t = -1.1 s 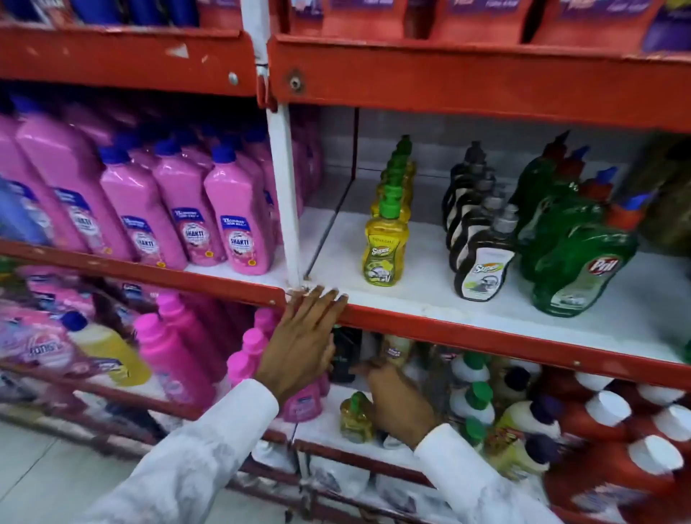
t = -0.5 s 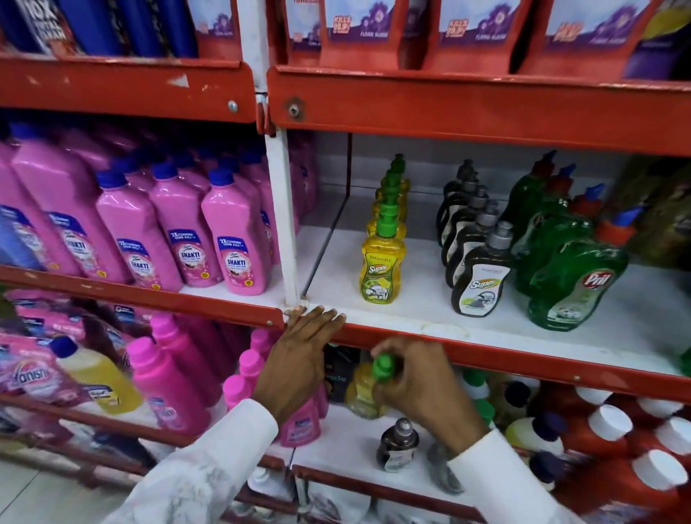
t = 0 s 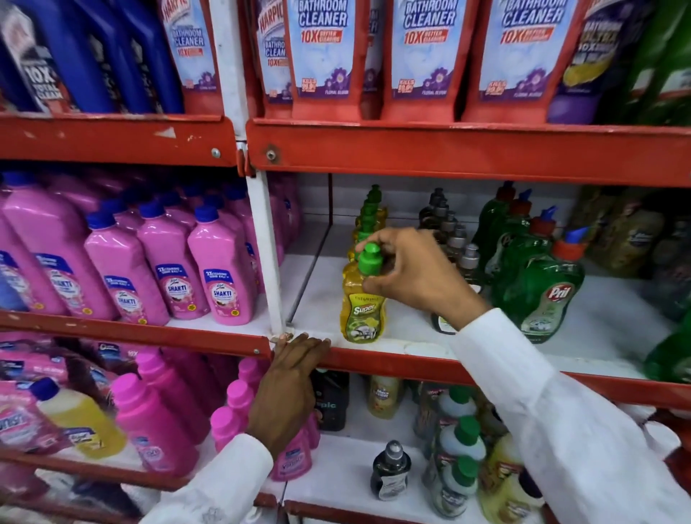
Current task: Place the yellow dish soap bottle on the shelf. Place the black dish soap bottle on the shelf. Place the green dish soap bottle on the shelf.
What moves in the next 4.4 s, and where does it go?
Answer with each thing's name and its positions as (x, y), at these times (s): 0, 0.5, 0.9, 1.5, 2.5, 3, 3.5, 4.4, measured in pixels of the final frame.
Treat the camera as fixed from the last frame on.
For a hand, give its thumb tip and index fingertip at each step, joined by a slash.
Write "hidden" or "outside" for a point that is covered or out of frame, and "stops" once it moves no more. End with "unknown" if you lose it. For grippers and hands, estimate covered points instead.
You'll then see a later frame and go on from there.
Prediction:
black dish soap bottle with grey cap: (390, 472) (390, 472) (390, 472) (436, 421) (464, 318) stops
green Pril dish soap bottle: (673, 354) (673, 354) (673, 354) (673, 354) (673, 354) outside (667, 319) (579, 319)
left hand: (296, 384)/(326, 342) (325, 382)/(328, 343) (360, 391)/(361, 350) (376, 379)/(393, 351) (454, 409)/(464, 364) (502, 411)/(494, 368) (504, 409)/(496, 369) (554, 355)/(531, 324)
right hand: (363, 287)/(359, 252) (362, 296)/(362, 256) (398, 439)/(396, 423) (437, 411)/(442, 391) (517, 323)/(538, 290) (664, 346)/outside (593, 325)/(650, 316) (575, 356)/(575, 331)

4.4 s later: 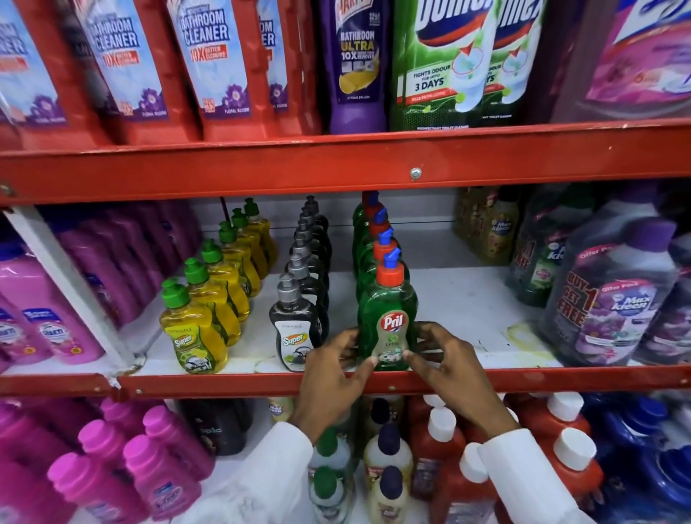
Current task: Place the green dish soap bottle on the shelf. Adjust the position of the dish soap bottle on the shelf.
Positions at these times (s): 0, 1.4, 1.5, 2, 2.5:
left hand: (377, 357)/(364, 327) (286, 356)/(282, 333) (287, 357)/(283, 333) (246, 355)/(251, 337) (185, 359)/(180, 334)
right hand: (403, 354)/(406, 329) (316, 353)/(318, 330) (316, 354)/(320, 329) (308, 356)/(314, 334) (198, 358)/(206, 332)

